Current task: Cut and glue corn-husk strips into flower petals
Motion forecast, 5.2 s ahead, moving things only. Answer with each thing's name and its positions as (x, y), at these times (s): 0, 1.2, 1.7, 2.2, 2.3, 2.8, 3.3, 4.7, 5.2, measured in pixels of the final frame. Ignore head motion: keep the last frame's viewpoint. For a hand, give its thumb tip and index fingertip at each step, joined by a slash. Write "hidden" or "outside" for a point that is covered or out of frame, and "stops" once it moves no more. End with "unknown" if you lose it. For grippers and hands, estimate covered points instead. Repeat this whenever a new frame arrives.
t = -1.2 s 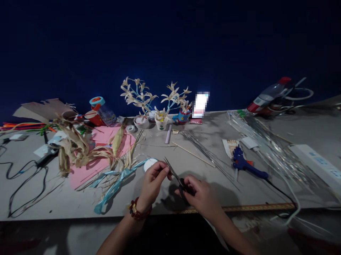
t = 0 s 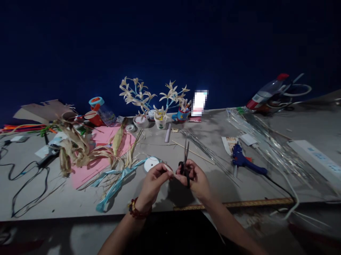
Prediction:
black-handled scissors: (185, 163) (180, 183) (183, 178) (180, 179) (180, 179) (178, 176) (179, 177) (193, 164) (190, 164)
small corn-husk petal piece: (170, 171) (168, 167) (171, 168) (167, 164) (167, 164) (168, 163) (167, 163) (177, 172) (180, 178)
left hand: (173, 172)/(171, 175) (170, 167)/(170, 172) (173, 167)/(171, 171) (170, 165)/(169, 169) (169, 164)/(169, 168) (170, 163)/(170, 166) (170, 164)/(170, 166) (179, 176)/(179, 181) (180, 182)/(181, 184)
right hand: (174, 176)/(182, 169) (177, 192)/(184, 193) (178, 187)/(184, 183) (176, 189)/(183, 190) (177, 188)/(180, 188) (174, 185)/(179, 185) (175, 186)/(181, 187) (179, 174)/(185, 168) (180, 178)/(186, 169)

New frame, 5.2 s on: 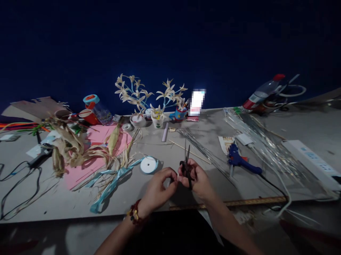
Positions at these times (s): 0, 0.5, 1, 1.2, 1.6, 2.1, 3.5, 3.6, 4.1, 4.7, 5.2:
black-handled scissors: (186, 164) (190, 163) (179, 176) (179, 183) (179, 186) (181, 186) (183, 185) (183, 186) (182, 184) (181, 187) (181, 188)
small corn-husk petal piece: (176, 178) (174, 174) (168, 170) (170, 174) (170, 173) (170, 173) (170, 172) (170, 172) (169, 171) (167, 169) (167, 170)
left hand: (176, 182)/(177, 184) (174, 174)/(172, 174) (169, 172)/(168, 174) (173, 175)/(169, 178) (172, 174)/(168, 178) (172, 174)/(168, 178) (174, 173)/(169, 176) (174, 174)/(169, 177) (174, 174)/(169, 176) (168, 169)/(166, 171) (168, 169)/(167, 172)
right hand: (176, 178)/(182, 169) (176, 175)/(183, 167) (178, 188)/(183, 182) (183, 196)/(187, 192) (179, 197)/(189, 193) (179, 199)/(190, 193) (180, 199)/(192, 193) (180, 198)/(192, 194) (179, 194)/(191, 192) (179, 199)/(186, 193) (181, 198)/(187, 195)

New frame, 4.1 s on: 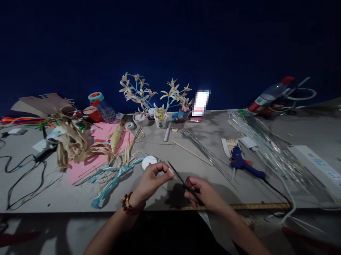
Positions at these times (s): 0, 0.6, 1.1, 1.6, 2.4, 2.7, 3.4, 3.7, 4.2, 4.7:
black-handled scissors: (184, 184) (182, 187) (182, 188) (191, 174) (186, 173) (178, 172) stops
left hand: (175, 174)/(170, 176) (169, 168)/(167, 171) (169, 169)/(168, 171) (167, 169)/(165, 172) (169, 172)/(167, 174) (171, 174)/(168, 176) (170, 176)/(171, 168) (170, 173)/(171, 176) (161, 169)/(164, 170) (163, 170)/(165, 175)
right hand: (180, 195)/(192, 193) (179, 199)/(186, 194) (181, 198)/(188, 195) (192, 180)/(198, 180) (197, 179)/(197, 178) (182, 178)/(178, 173) (177, 172)/(176, 174) (173, 172)/(172, 174) (181, 171)/(180, 176) (182, 173)/(181, 176)

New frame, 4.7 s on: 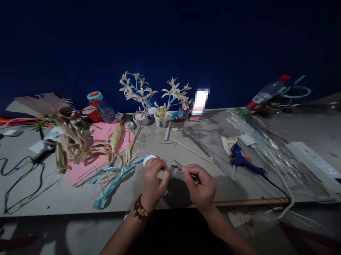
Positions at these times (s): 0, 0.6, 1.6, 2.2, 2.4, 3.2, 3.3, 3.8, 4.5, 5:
small corn-husk petal piece: (180, 169) (176, 171) (178, 170) (175, 172) (172, 173) (176, 178) (176, 179) (177, 183) stops
left hand: (165, 168)/(168, 173) (173, 174)/(177, 176) (170, 173)/(172, 179) (171, 173)/(173, 180) (169, 173)/(171, 179) (172, 174)/(173, 176) (175, 177)/(173, 178) (172, 177)/(173, 179) (175, 183)/(175, 184) (172, 182)/(174, 182)
right hand: (185, 170)/(184, 173) (179, 172)/(177, 174) (186, 172)/(184, 170) (180, 174)/(178, 172) (189, 167)/(187, 170) (179, 180)/(179, 184) (178, 181)/(178, 185) (182, 182)/(184, 186) stops

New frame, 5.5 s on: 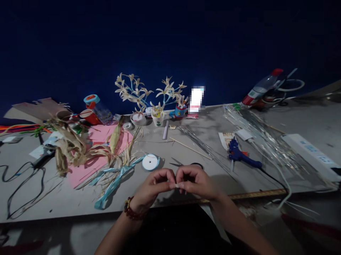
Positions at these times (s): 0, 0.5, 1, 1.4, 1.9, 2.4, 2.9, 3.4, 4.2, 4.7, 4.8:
small corn-husk petal piece: (177, 186) (176, 185) (173, 183) (173, 180) (171, 175) (171, 177) (175, 172) (174, 173) (175, 183) stops
left hand: (176, 185)/(173, 185) (174, 185)/(171, 185) (169, 183)/(167, 184) (168, 180)/(166, 181) (169, 179)/(172, 179) (168, 178)/(172, 179) (160, 175)/(165, 173) (165, 170)/(169, 175) (173, 183)/(171, 188) stops
right hand: (177, 186)/(180, 187) (176, 187)/(180, 188) (177, 184)/(179, 185) (177, 183)/(173, 174) (176, 178)/(170, 177) (174, 176)/(172, 178) (180, 174)/(178, 177) (180, 172)/(177, 174) (175, 182)/(178, 183) (176, 182)/(178, 183) (177, 184)/(180, 184)

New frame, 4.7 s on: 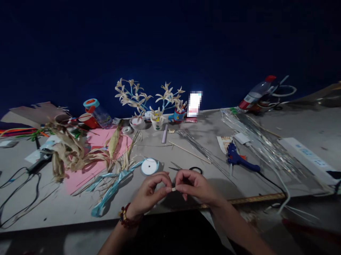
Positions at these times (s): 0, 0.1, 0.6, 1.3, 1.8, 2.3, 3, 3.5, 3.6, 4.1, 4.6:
small corn-husk petal piece: (174, 189) (174, 190) (160, 137) (157, 136) stops
long corn-husk strip: hidden hidden hidden hidden (88, 157) (88, 157) (93, 157) (88, 159) (115, 155) (171, 177) (172, 173)
left hand: (172, 189)/(169, 193) (171, 188)/(168, 192) (154, 171)/(155, 176) (160, 178)/(161, 184) (170, 212)/(178, 215) (106, 166)/(108, 161) (117, 161)/(117, 165) (111, 168)/(107, 168) (126, 172)/(123, 172) (172, 196)/(174, 196) (170, 185)/(169, 188)
right hand: (176, 188)/(178, 188) (177, 189)/(180, 190) (161, 137)/(161, 138) (163, 144)/(162, 143) (164, 188)/(155, 181) (186, 170)/(182, 165) (187, 177)/(183, 175) (186, 179)/(181, 178) (184, 180)/(179, 179) (174, 187)/(176, 193) (175, 186)/(177, 190)

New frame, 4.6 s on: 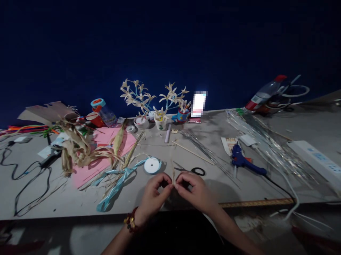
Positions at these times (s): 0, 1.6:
long corn-husk strip: (173, 172) (117, 204)
left hand: (172, 184)/(171, 187) (114, 202)/(116, 204)
right hand: (177, 185)/(178, 189) (217, 163)/(217, 165)

